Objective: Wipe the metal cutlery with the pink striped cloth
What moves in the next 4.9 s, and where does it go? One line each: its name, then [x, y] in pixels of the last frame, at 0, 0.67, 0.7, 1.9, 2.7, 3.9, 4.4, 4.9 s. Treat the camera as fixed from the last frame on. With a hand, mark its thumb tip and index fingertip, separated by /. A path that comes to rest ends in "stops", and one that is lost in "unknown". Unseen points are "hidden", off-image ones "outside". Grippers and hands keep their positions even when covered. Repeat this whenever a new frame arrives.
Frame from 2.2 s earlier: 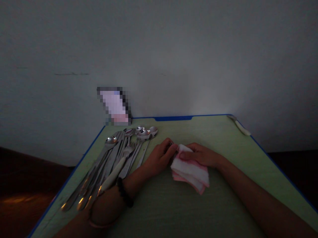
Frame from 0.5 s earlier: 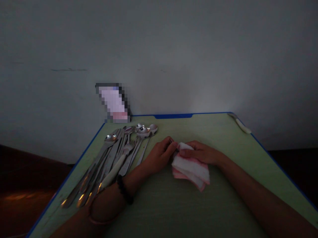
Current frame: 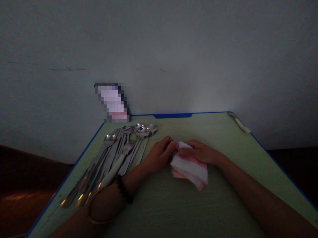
left hand: [176, 142]/[174, 151] [176, 143]/[175, 150] [176, 143]/[175, 150] [174, 143]/[176, 146] [177, 145]/[176, 154] [173, 141]/[178, 139] [171, 139]/[177, 144] [171, 138]/[172, 147]
right hand: [179, 155]/[180, 158] [178, 156]/[181, 158] [178, 156]/[181, 158] [179, 152]/[178, 153] [178, 157]/[180, 159] [180, 149]/[181, 156] [181, 149]/[180, 156] [182, 143]/[182, 153]

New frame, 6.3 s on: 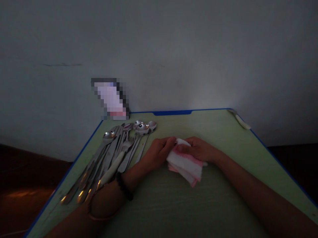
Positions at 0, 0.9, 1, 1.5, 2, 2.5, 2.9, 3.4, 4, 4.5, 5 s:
pink and white striped cloth: [185, 163] [196, 161] [200, 161] [202, 151] [187, 141] [200, 148] [198, 143] [197, 145] [192, 143] [194, 146] [200, 144]
metal fork with white handle: hidden [180, 142] [182, 143] [179, 124] [166, 115] [171, 129] [171, 129] [173, 129] [175, 121] [170, 120] [170, 123]
left hand: [175, 139]/[171, 153] [173, 135]/[167, 151] [173, 135]/[167, 151] [172, 116]/[167, 133] [155, 112]/[166, 109] [171, 137]/[168, 128] [169, 131]/[168, 136] [171, 133]/[169, 135] [167, 126]/[171, 115] [169, 131]/[175, 122] [155, 131]/[157, 122]
right hand: [177, 151]/[180, 157] [187, 153]/[192, 159] [191, 153]/[194, 158] [185, 138]/[189, 142] [177, 130]/[178, 132] [180, 138]/[184, 135] [182, 137]/[185, 136] [180, 138]/[184, 138] [181, 134]/[181, 135] [178, 134]/[178, 136] [186, 134]/[185, 133]

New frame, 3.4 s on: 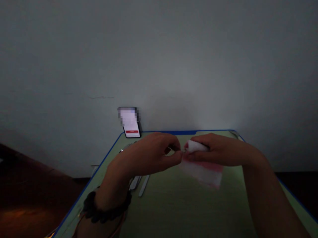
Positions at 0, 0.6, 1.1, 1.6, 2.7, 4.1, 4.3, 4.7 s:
pink and white striped cloth: [202, 166] [198, 164] [200, 166] [205, 165] [202, 166] [194, 154] [189, 149] [188, 147]
metal fork with white handle: [183, 151] [184, 145] [181, 144] [180, 146] [183, 144] [178, 129] [175, 125] [175, 121]
left hand: [182, 155]/[179, 156] [179, 149]/[181, 140] [181, 153]/[184, 146] [169, 152]/[170, 145] [180, 148]/[179, 149] [172, 131]/[166, 111] [177, 131]/[175, 119] [174, 119]/[177, 121]
right hand: [189, 159]/[191, 159] [189, 156]/[189, 156] [187, 156]/[187, 157] [193, 156]/[192, 155] [189, 154]/[189, 154] [187, 143]/[185, 144] [184, 137]/[179, 136] [185, 130]/[182, 138]

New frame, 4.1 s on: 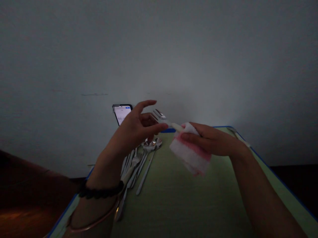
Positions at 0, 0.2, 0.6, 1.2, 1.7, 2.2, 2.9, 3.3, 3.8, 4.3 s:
pink and white striped cloth: [190, 150] [185, 145] [184, 143] [187, 143] [198, 114] [190, 117] [180, 120] [180, 136] [196, 145] [193, 147]
metal fork with white handle: [173, 126] [170, 122] [170, 117] [167, 116] [153, 120] [173, 115] [172, 129] [171, 137] [174, 145] [171, 144]
left hand: [168, 127]/[161, 107] [172, 127]/[171, 115] [169, 116]/[173, 118] [170, 119]/[174, 119] [155, 115]/[162, 125] [172, 117]/[169, 130] [188, 138]/[185, 148] [174, 144]/[168, 156] [178, 154]/[171, 169] [177, 148]/[166, 163]
right hand: [183, 139]/[181, 140] [180, 133]/[175, 133] [180, 126]/[178, 134] [183, 124]/[178, 135] [210, 104]/[200, 105] unknown

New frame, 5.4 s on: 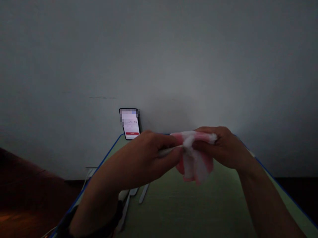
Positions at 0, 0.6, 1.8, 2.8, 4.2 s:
pink and white striped cloth: [193, 154] [189, 149] [187, 136] [197, 143] [180, 167]
metal fork with white handle: [175, 149] [171, 145] [177, 136] [165, 144] [160, 141]
left hand: [182, 152]/[178, 162] [178, 148]/[169, 157] [182, 142]/[173, 146] [167, 150]/[169, 155] [173, 142]/[167, 145]
right hand: [192, 145]/[190, 146] [187, 141]/[184, 140] [195, 130]/[189, 125] [199, 135]/[197, 128] [173, 151]/[175, 159]

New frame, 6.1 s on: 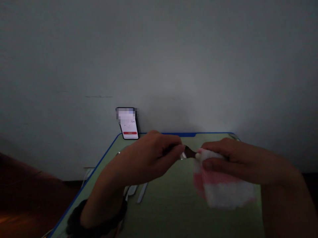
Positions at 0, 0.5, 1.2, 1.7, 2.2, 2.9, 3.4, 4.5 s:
pink and white striped cloth: [223, 182] [202, 176] [211, 179] [203, 166] [199, 160] [188, 162] [207, 174] [208, 180]
metal fork with white handle: [194, 155] [182, 152] [186, 155] [179, 149] hidden hidden [185, 154] [186, 157]
left hand: [185, 150]/[180, 163] [180, 156]/[174, 164] [191, 160]/[183, 163] [185, 153]/[180, 157] [182, 152]/[180, 157] [177, 153]/[177, 159] [184, 152]/[184, 156] [186, 163]/[180, 172]
right hand: [203, 166]/[202, 170] [184, 162]/[191, 166] [196, 174]/[199, 169] [203, 169]/[202, 164] [201, 159]/[201, 159] [189, 163]/[191, 163] [194, 163]/[198, 167] [190, 165]/[195, 167]

